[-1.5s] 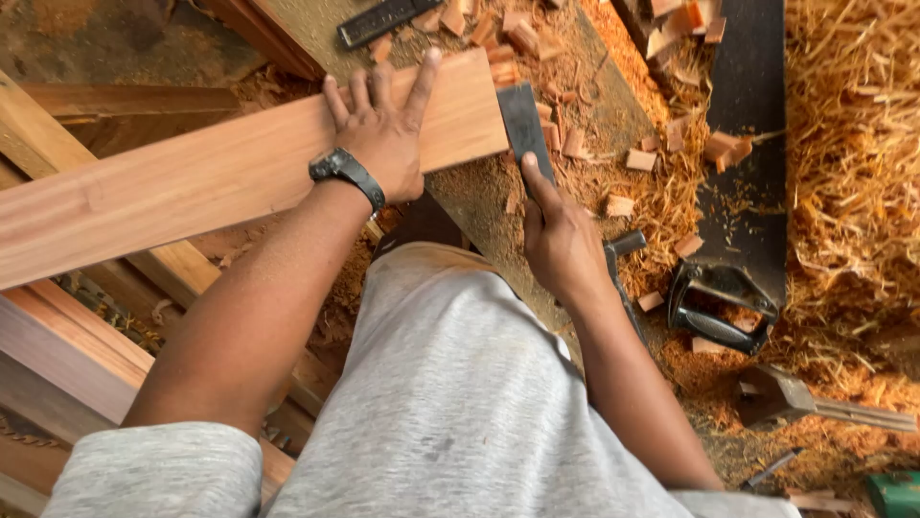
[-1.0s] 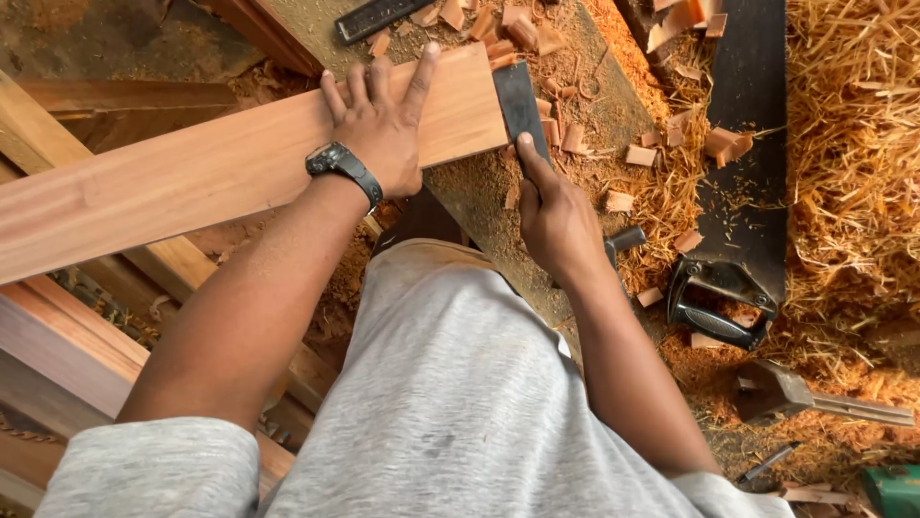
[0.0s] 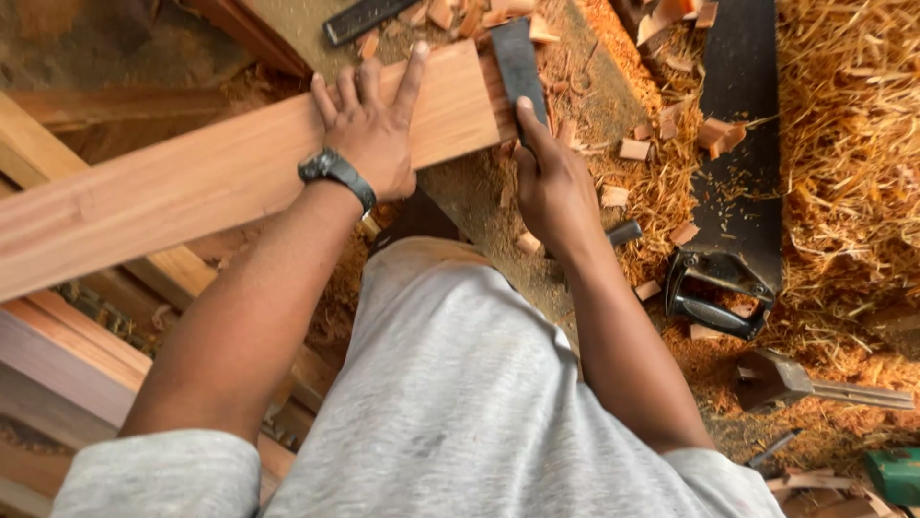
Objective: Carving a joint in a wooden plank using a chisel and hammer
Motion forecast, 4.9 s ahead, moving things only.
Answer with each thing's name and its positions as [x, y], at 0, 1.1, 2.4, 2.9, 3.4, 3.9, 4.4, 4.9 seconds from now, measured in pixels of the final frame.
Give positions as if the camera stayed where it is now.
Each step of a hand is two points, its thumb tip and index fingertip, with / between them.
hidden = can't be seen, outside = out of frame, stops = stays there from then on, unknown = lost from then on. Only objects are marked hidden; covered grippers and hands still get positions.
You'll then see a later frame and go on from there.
long wooden plank with tenon end: [208, 178] [319, 151] [227, 201] [236, 194] [238, 194] [235, 193] [227, 200] [230, 202]
wide steel chisel with dark handle: [529, 111] [660, 202] [534, 225] [532, 222] [531, 214] [530, 204] [531, 215] [527, 202]
left hand: [401, 178]/[419, 48] [417, 168]/[451, 80] [390, 197]/[437, 100] [394, 197]/[436, 98] [392, 197]/[436, 101] [392, 197]/[437, 98] [414, 207]/[434, 102] [416, 213]/[432, 101]
right hand: [522, 153]/[524, 100] [647, 218]/[681, 159] [525, 248]/[524, 208] [521, 246]/[518, 204] [521, 240]/[519, 200] [520, 228]/[517, 188] [519, 241]/[519, 195] [517, 231]/[518, 183]

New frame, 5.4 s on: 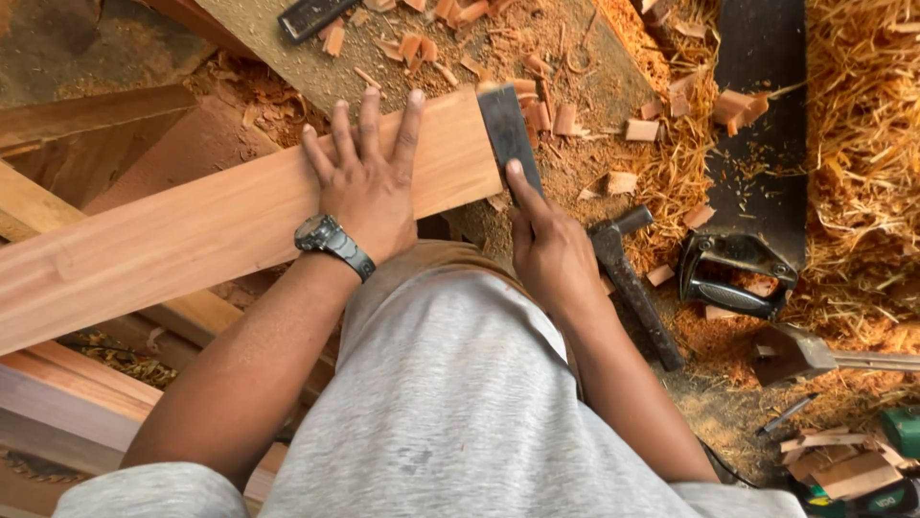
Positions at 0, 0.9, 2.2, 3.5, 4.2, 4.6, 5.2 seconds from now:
long wooden plank with tenon end: [208, 230] outside outside [154, 259] [162, 208] [168, 203] [173, 200]
wide steel chisel with dark handle: [525, 184] [584, 123] [584, 123] [580, 102] [548, 307] [582, 303] [548, 311]
left hand: [383, 209]/[416, 96] [370, 406]/[375, 294] outside/[367, 381] [413, 252]/[421, 126] [392, 225]/[422, 114] stops
right hand: [519, 212]/[510, 168] [537, 369]/[508, 269] [488, 429]/[524, 387] [564, 147]/[604, 105] [547, 389]/[576, 335] [596, 379]/[608, 334] [551, 385]/[569, 332]

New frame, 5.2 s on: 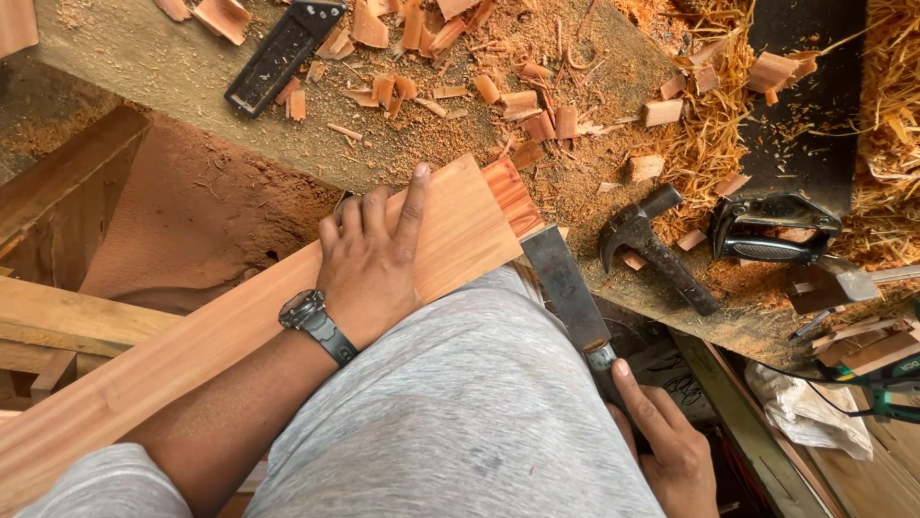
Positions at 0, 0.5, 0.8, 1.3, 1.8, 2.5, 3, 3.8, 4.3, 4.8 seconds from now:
long wooden plank with tenon end: [208, 348] [194, 357] stops
wide steel chisel with dark handle: [595, 345] [596, 346] [594, 344] [591, 341] [583, 326] [587, 329] [583, 322] [576, 310] stops
left hand: [416, 278]/[421, 169] [419, 280]/[422, 171] [406, 264]/[423, 174] [412, 273]/[421, 173] [409, 267]/[422, 171] [411, 273]/[421, 170] [409, 265]/[421, 171] [412, 261]/[422, 174] stops
right hand: [610, 412]/[620, 363] [610, 414]/[621, 364] [611, 414]/[618, 359] [605, 408]/[614, 355] [600, 391]/[607, 342] [604, 392]/[612, 342] [598, 387]/[609, 336] [593, 373]/[600, 321] [590, 376]/[601, 325] [590, 368]/[595, 318]

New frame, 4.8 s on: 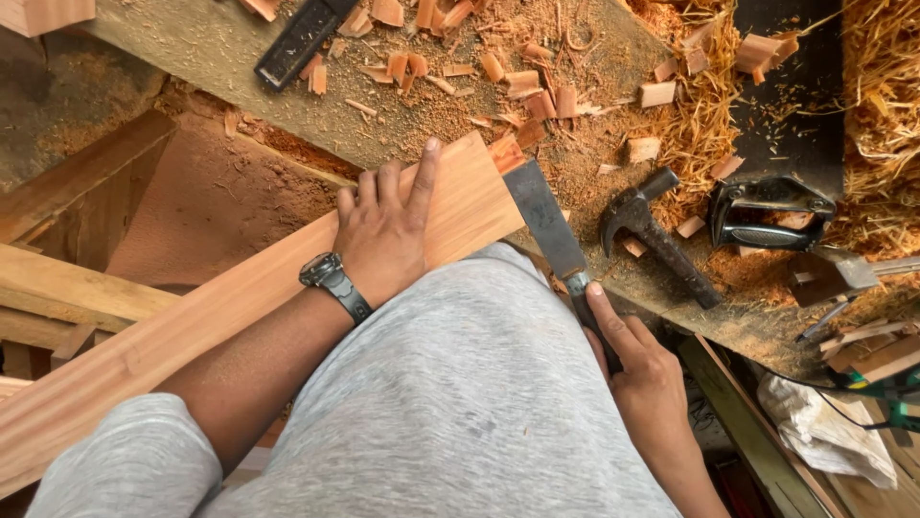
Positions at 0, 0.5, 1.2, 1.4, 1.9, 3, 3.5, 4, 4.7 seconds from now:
wide steel chisel with dark handle: [572, 273] [564, 257] [568, 259] [566, 258] [567, 260] [563, 251] [565, 256] [564, 255] [673, 171]
right hand: [590, 336]/[595, 285] [577, 314]/[586, 267] [580, 322]/[589, 274] [582, 321]/[589, 273] [582, 321]/[589, 271] [574, 309]/[585, 261] [571, 312]/[578, 268] [575, 314]/[580, 266] [626, 250]/[676, 212]

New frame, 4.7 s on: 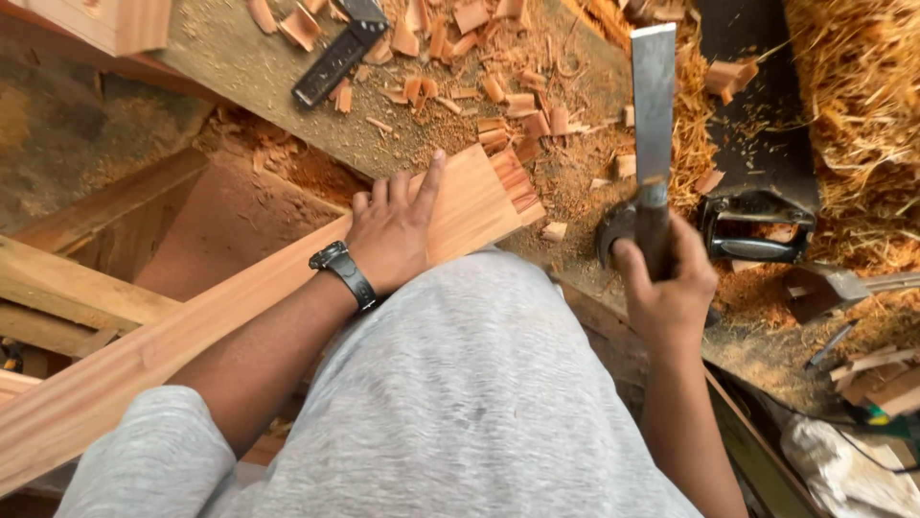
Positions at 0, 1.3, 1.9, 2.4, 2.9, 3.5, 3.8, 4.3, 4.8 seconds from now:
long wooden plank with tenon end: [230, 312] outside outside outside outside [254, 381] [260, 336] [252, 318] [251, 312]
wide steel chisel with dark handle: [653, 176] [784, 194] [784, 194] [784, 194] [784, 194] [680, 112] [667, 102] [576, 267] [567, 271]
left hand: [421, 238]/[437, 155] outside/[437, 379] outside/[417, 494] outside/[404, 479] outside/[408, 435] [459, 293]/[434, 178] [464, 267]/[429, 157] [455, 268]/[421, 151] [439, 268]/[424, 151]
right hand: [615, 249]/[659, 215] [654, 426]/[644, 357] outside/[597, 485] [602, 510]/[597, 483] [591, 462]/[585, 445] [636, 174]/[673, 131] [658, 162]/[685, 117] [573, 308]/[570, 255] [571, 301]/[567, 254]

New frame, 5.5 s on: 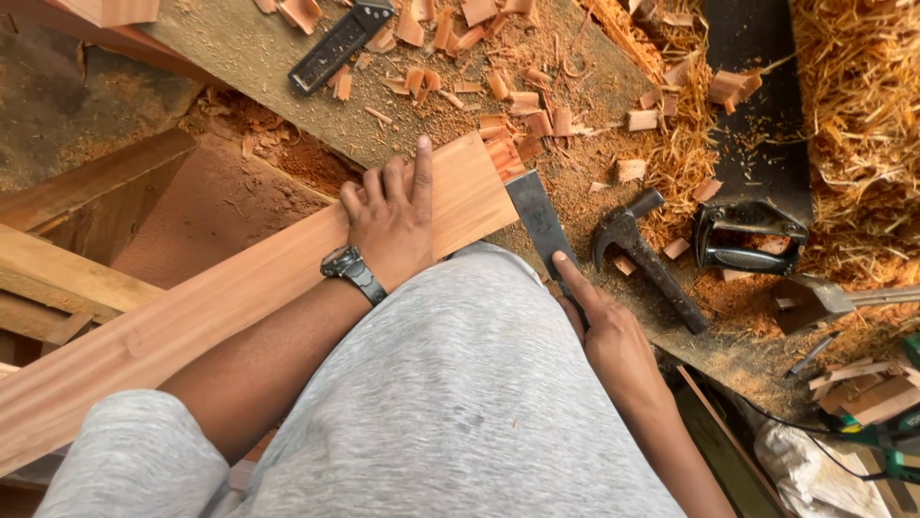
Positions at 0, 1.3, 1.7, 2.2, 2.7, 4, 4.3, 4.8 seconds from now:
long wooden plank with tenon end: [234, 301] [230, 301] [235, 298] [231, 299] [229, 302] [237, 310] [248, 322] [230, 359]
wide steel chisel with dark handle: [561, 265] [552, 248] [548, 233] [549, 231] [552, 240] [561, 238] [566, 259] [642, 224]
left hand: [416, 234]/[422, 140] [414, 214]/[423, 139] [412, 217]/[424, 139] [412, 218]/[423, 137] [414, 214]/[422, 139] [434, 256]/[424, 141] [434, 265]/[427, 151] [436, 289]/[431, 167]
right hand: [559, 300]/[559, 248] [550, 285]/[551, 235] [543, 271]/[543, 217] [546, 269]/[544, 217] [550, 282]/[547, 227] [556, 272]/[551, 214] [557, 277]/[554, 223] [620, 249]/[653, 186]

